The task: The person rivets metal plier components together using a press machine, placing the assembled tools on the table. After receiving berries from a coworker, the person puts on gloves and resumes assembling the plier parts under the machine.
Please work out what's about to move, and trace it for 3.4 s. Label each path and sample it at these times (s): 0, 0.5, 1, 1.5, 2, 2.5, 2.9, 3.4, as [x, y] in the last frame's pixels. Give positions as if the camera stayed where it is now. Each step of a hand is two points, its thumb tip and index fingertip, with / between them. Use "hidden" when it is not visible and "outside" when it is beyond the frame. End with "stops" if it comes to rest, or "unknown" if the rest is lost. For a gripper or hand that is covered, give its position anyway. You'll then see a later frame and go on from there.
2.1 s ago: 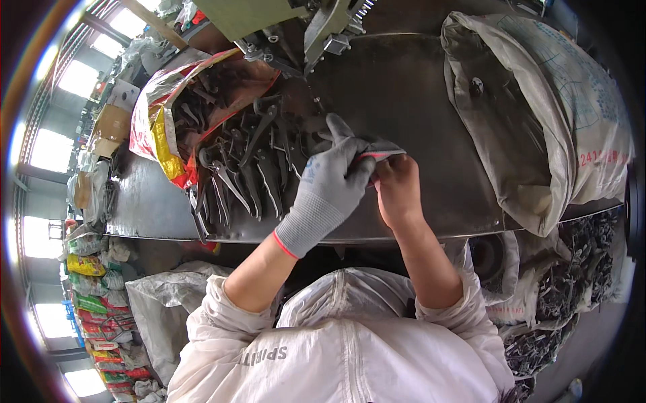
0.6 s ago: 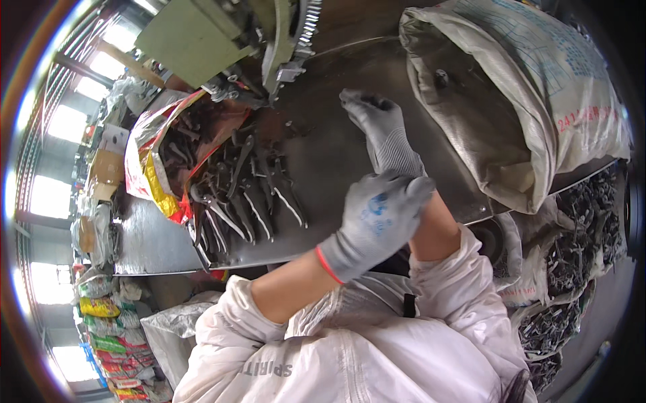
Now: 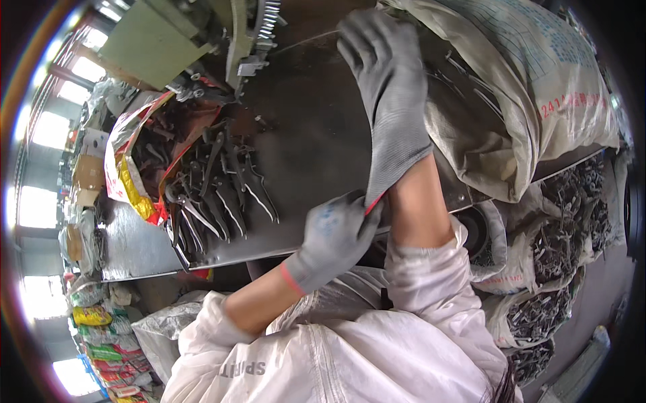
metal plier handle: hidden hidden hidden hidden [187, 148] [275, 135] [342, 128] [356, 119]
left hand: [377, 215]/[368, 208] [365, 175]/[359, 167] [284, 178]/[285, 166] [213, 104]/[197, 109] [179, 135]/[187, 134] [271, 133]/[283, 145] [340, 132]/[340, 132] [354, 127]/[352, 110]
right hand: [410, 27]/[374, 13] [323, 122]/[325, 110] [453, 64]/[462, 47] [511, 100]/[517, 86] [506, 95]/[500, 83] [493, 100]/[491, 90] [542, 41]/[547, 33] [522, 69]/[541, 44]

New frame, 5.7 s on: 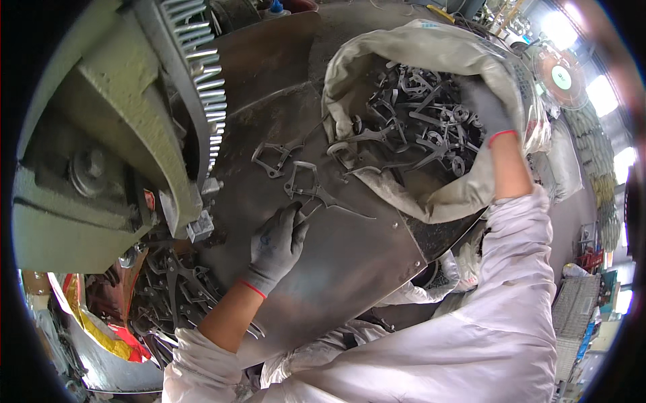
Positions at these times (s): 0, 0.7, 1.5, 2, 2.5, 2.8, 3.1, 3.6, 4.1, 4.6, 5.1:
metal plier handle: [301, 218] [308, 220] [308, 215] [297, 244] [200, 272] [194, 254] [200, 258] [204, 263] [203, 266] [219, 266] [201, 310]
metal plier jaw frame: hidden hidden hidden [341, 132] [272, 164] [218, 225] [207, 238] [218, 233] [212, 234] [218, 235] [194, 285]
bunch of metal plier frames: [419, 121] [414, 127] [368, 138] [323, 188] stops
left hand: [306, 223]/[301, 205] [306, 224]/[301, 205] [306, 219]/[300, 204] [288, 252]/[287, 244] [198, 261]/[204, 258] [190, 254]/[198, 245] [202, 252]/[203, 240] [193, 242]/[192, 242] [111, 212]/[103, 203] [105, 241]/[101, 233] [152, 310]/[156, 297]
right hand: [466, 76]/[471, 69] [429, 80]/[433, 67] [376, 157]/[371, 138] [373, 149]/[360, 147] [328, 157]/[311, 130] [228, 216]/[226, 200] [217, 232]/[213, 219] [230, 231]/[227, 221] [225, 232]/[223, 217] [235, 239]/[232, 231] [319, 136]/[298, 123]

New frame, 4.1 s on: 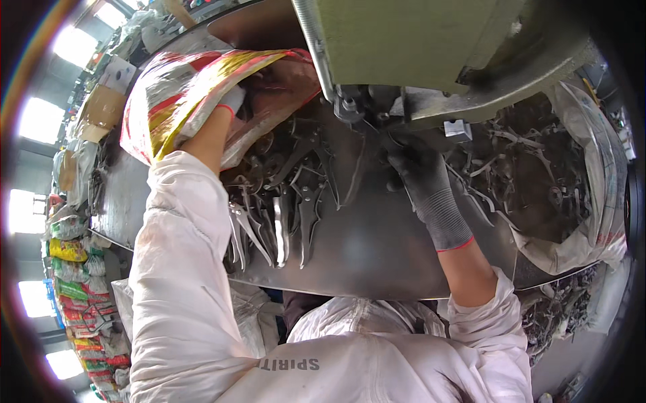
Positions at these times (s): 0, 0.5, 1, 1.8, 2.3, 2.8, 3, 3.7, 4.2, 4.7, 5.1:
metal plier handle: [358, 169] [368, 180] [326, 211] hidden hidden hidden hidden hidden hidden hidden hidden
metal plier jaw frame: [389, 146] [388, 151] [337, 182] hidden hidden hidden hidden hidden hidden hidden hidden
metal plier handle: hidden hidden [285, 167] [358, 168] [354, 169] [351, 170] [381, 181] [326, 218] stops
metal plier jaw frame: hidden hidden [488, 120] [392, 146] [386, 143] [382, 138] [386, 148] hidden hidden hidden hidden
metal plier handle: hidden hidden hidden hidden hidden hidden hidden [335, 179] [342, 161] [352, 155] [363, 164]
metal plier jaw frame: hidden hidden hidden hidden hidden hidden hidden [524, 144] [473, 128] [386, 139] [393, 144]
left hand: [249, 76]/[241, 66] [229, 96]/[226, 88] [274, 180]/[278, 171] [357, 165]/[359, 150] [313, 104]/[302, 105] [243, 87]/[240, 78] [252, 76]/[248, 65] [335, 186]/[339, 175] [339, 169]/[344, 165] [337, 175]/[345, 159] [294, 85]/[291, 84]
right hand: [392, 153]/[391, 140] [393, 166]/[390, 157] [505, 130]/[494, 109] [401, 147]/[398, 130] [393, 156]/[390, 144] [391, 156]/[386, 147] [393, 163]/[387, 156] [511, 153]/[518, 145] [483, 144]/[485, 127] [389, 153]/[386, 137] [396, 159]/[395, 147]

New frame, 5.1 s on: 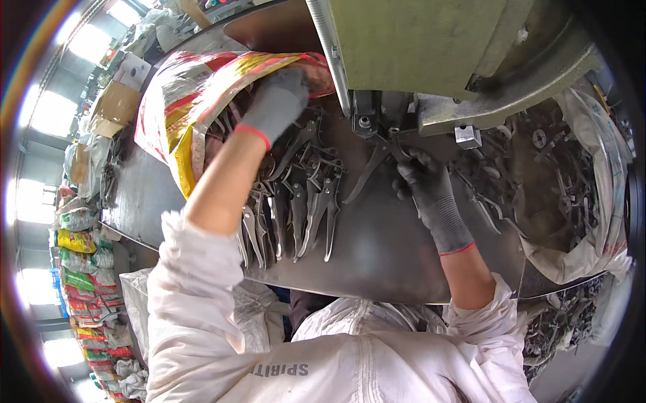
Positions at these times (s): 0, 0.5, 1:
metal plier jaw frame: [399, 149] [391, 148] [384, 155]
left hand: [300, 89]/[298, 88] [283, 74]/[283, 70] [279, 156]/[294, 145]

